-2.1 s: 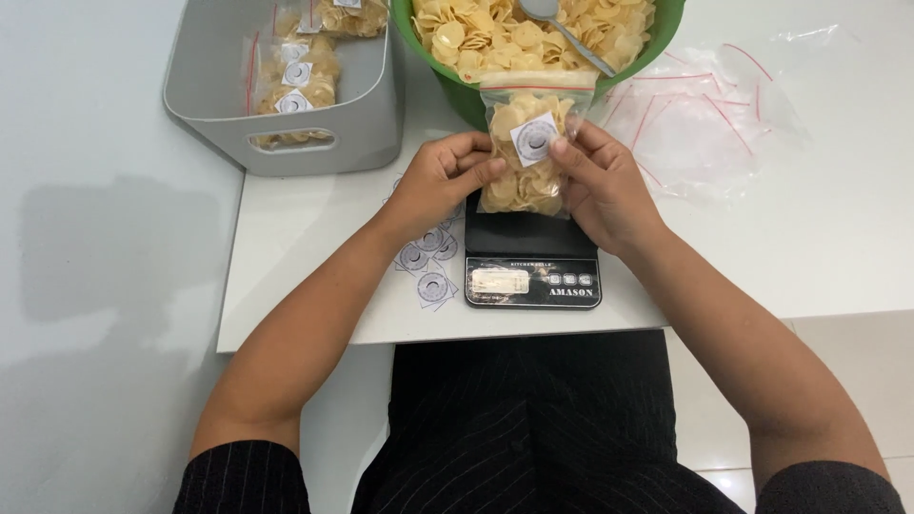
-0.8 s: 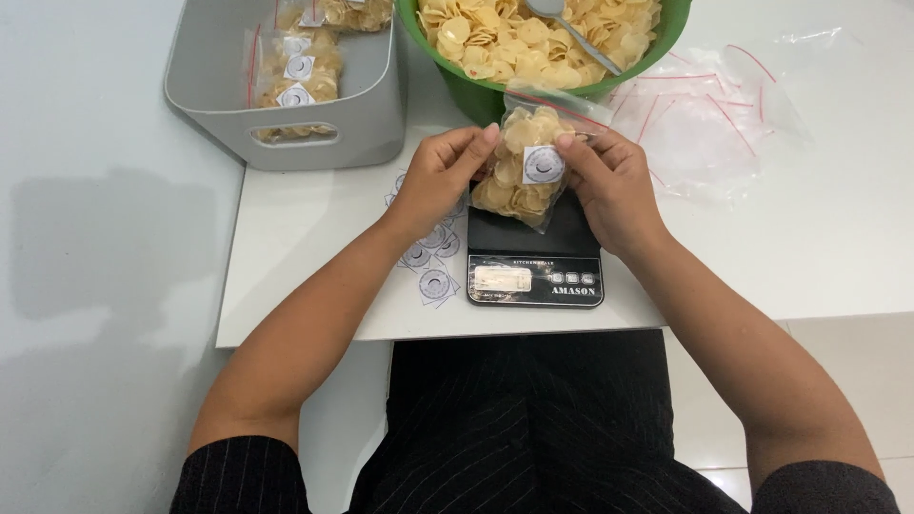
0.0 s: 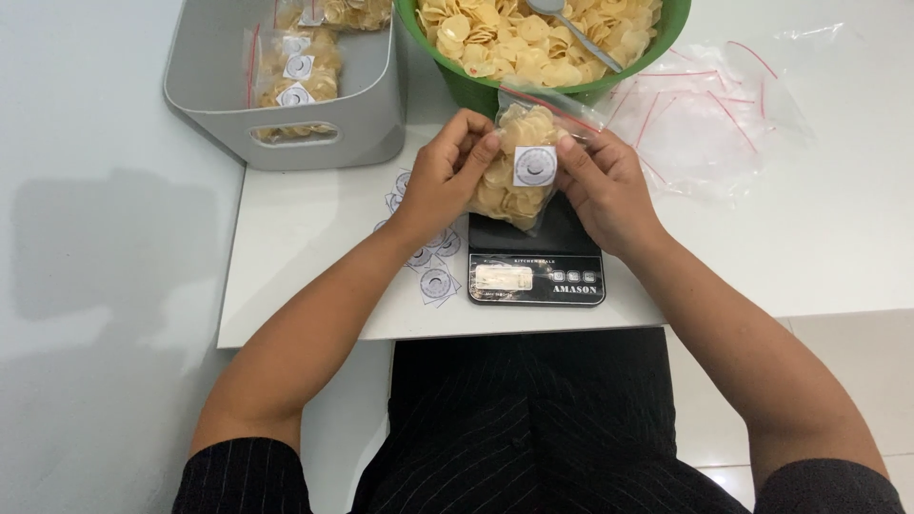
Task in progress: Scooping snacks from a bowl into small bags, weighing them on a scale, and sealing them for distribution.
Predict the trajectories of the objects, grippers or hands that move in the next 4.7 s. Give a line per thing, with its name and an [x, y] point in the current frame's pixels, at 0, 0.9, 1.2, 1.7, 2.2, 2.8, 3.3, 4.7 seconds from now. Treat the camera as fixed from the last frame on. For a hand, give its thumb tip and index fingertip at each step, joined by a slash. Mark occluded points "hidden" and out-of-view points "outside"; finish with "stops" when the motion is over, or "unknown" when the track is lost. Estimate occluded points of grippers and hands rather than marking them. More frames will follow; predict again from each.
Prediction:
labeled zip bag of chips: [530, 160] [543, 139] [536, 122] outside outside [355, 17] [363, 19] [363, 19]
left hand: [495, 134]/[498, 142] [533, 208]/[528, 141] [542, 185]/[513, 123] outside outside outside outside [589, 140]/[573, 147]
right hand: [556, 135]/[536, 113] [547, 146]/[566, 101] [533, 147]/[522, 135] [460, 22]/outside outside [375, 27]/outside outside [696, 145]/[728, 103]

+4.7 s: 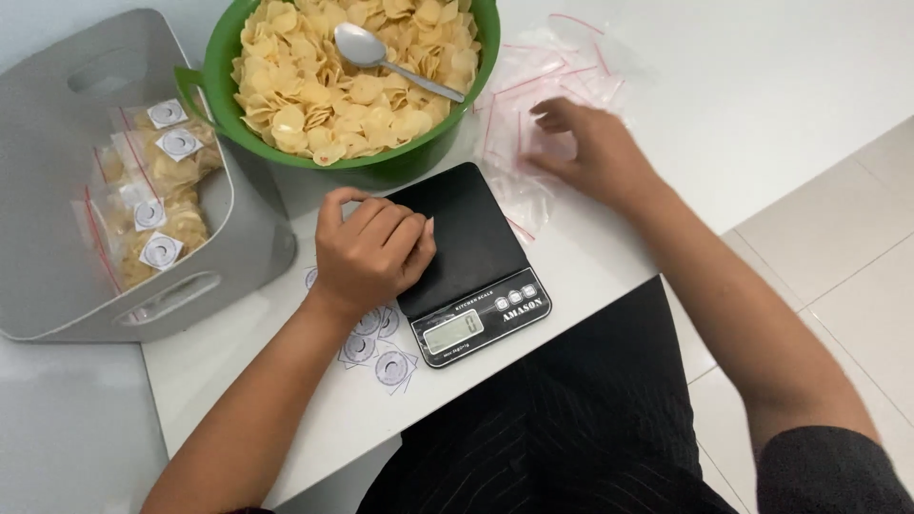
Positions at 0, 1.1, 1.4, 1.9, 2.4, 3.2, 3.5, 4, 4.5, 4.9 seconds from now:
clear zip bag with red strip: hidden [446, 226] [452, 230] [449, 226] [432, 227] [426, 219] [435, 254] [413, 241] [367, 219] [345, 202]
metal spoon: [398, 69] [398, 69] [398, 69] [398, 69] [398, 69] [398, 69] [398, 69] [398, 69] [396, 92] [396, 94]
left hand: [427, 218]/[419, 227] [433, 221]/[434, 226] [436, 225]/[433, 229] [450, 242]/[448, 225] [410, 242]/[418, 222] [415, 252]/[440, 211] [434, 233]/[432, 199] [449, 245]/[398, 192] [426, 235]/[350, 181] [400, 210]/[331, 165]
right hand: [527, 160]/[533, 114] [451, 225]/[441, 219] [477, 203]/[466, 194] [460, 236]/[441, 218] [452, 235]/[416, 201] [458, 198]/[451, 188] [444, 231]/[459, 200] [426, 229]/[408, 229] [433, 94]/[448, 88] [407, 112]/[431, 109]

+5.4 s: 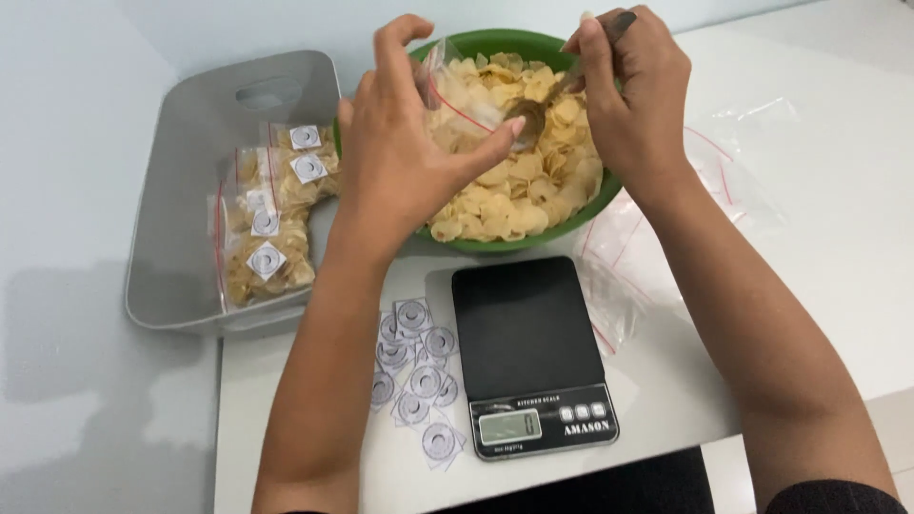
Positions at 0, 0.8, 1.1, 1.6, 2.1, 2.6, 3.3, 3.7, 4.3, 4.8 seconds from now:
clear zip bag with red strip: [460, 103] [453, 137] [454, 142] [477, 145] [473, 142] [478, 87] [466, 100] [474, 110] [467, 105] [473, 101]
metal spoon: [568, 80] [551, 94] [590, 77] [556, 76] [614, 67] [544, 97] [639, 30] [587, 40] [628, 57] [543, 99]
left hand: [515, 126]/[434, 42] [494, 154]/[445, 103] [496, 148]/[438, 110] [520, 156]/[462, 106] [513, 148]/[458, 103] [520, 96]/[460, 54] [504, 108]/[449, 60] [521, 124]/[463, 72] [504, 115]/[449, 75] [510, 116]/[448, 59]
right hand: [592, 19]/[573, 54] [578, 50]/[560, 80] [637, 18]/[602, 65] [607, 8]/[556, 60] outside/[635, 23] [548, 51]/[532, 94] outside/[675, 4] outside/[596, 12] outside/[673, 23] [576, 34]/[544, 75]

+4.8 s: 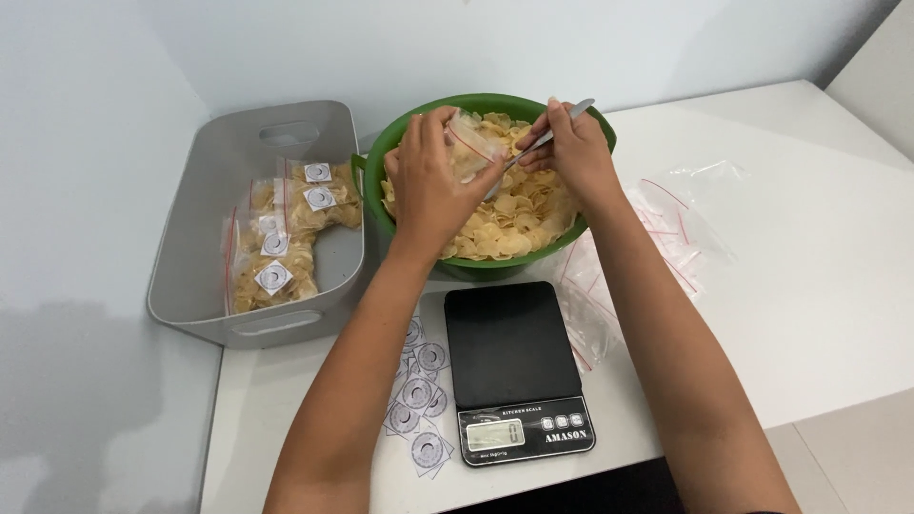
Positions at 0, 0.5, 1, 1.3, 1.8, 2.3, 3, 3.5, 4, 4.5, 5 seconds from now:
clear zip bag with red strip: [473, 146] [464, 137] [485, 165] [475, 165] [482, 170] [468, 151] [479, 168] [402, 121] [403, 121] [425, 125] [484, 177]
metal spoon: [530, 148] [545, 137] [596, 113] [607, 130] [556, 158] [553, 146] [563, 125] [550, 173] [529, 180] [498, 198] [579, 155]
left hand: [502, 159]/[454, 112] [502, 150]/[446, 103] [517, 195]/[488, 137] [502, 194]/[482, 142] [508, 199]/[487, 146] [498, 173]/[465, 116] [515, 191]/[483, 146] [437, 110]/[393, 94] [440, 108]/[395, 93] [459, 118]/[416, 96] [504, 204]/[492, 153]
right hand: [556, 99]/[530, 130] [576, 96]/[550, 119] [676, 37]/[619, 80] [696, 96]/[634, 103] [573, 82]/[559, 135] [593, 90]/[558, 130] [612, 63]/[572, 102] [594, 109]/[546, 151] [539, 138]/[526, 179] [502, 162]/[494, 195] [593, 74]/[581, 114]

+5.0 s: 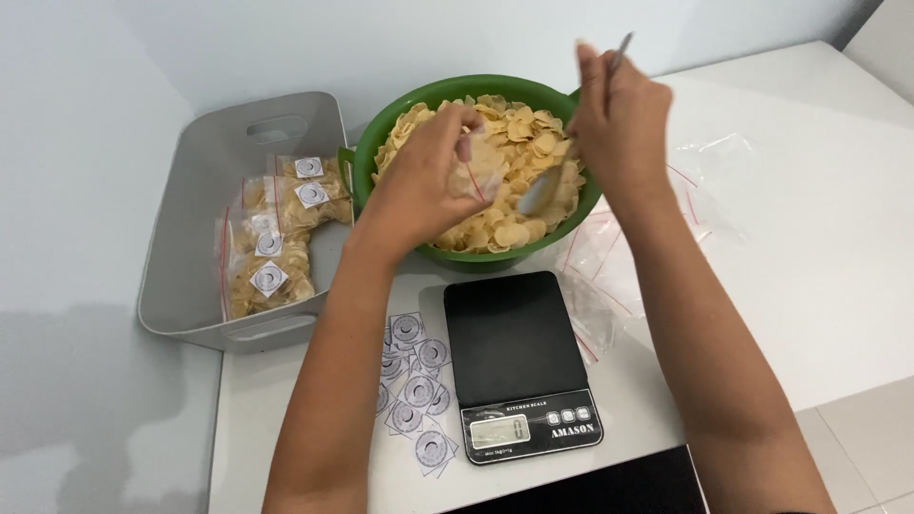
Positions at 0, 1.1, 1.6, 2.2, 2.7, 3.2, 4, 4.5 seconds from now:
clear zip bag with red strip: [473, 167] [447, 140] [458, 146] [460, 157] [455, 149] [463, 151] [454, 144] [461, 149]
metal spoon: [573, 138] [597, 86] [557, 93] [547, 136] [541, 135] [609, 84] [564, 131] [558, 134]
left hand: [495, 194]/[480, 141] [472, 155]/[438, 119] [491, 155]/[452, 119] [485, 193]/[459, 135] [486, 172]/[449, 123] [503, 177]/[454, 127] [490, 156]/[442, 135] [495, 170]/[448, 135]
right hand: [583, 50]/[573, 93] [650, 15]/[615, 68] [588, 51]/[563, 79] [537, 80]/[538, 123] [545, 83]/[535, 126] [661, 7]/[630, 58] [539, 79]/[556, 106] [555, 83]/[544, 133]

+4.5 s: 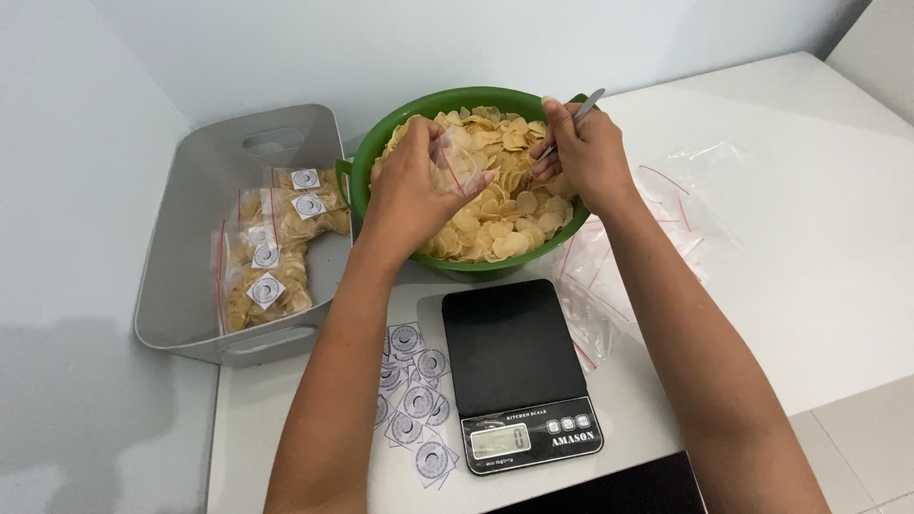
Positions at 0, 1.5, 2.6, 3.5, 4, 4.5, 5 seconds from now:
metal spoon: [551, 146] [595, 105] [541, 145] [519, 137] [578, 138] [538, 154] [550, 138]
right hand: [548, 96]/[538, 144] [641, 44]/[598, 81] [563, 87]/[545, 135] [523, 90]/[515, 134] [586, 59]/[570, 111] [544, 98]/[532, 152] [577, 77]/[556, 126]

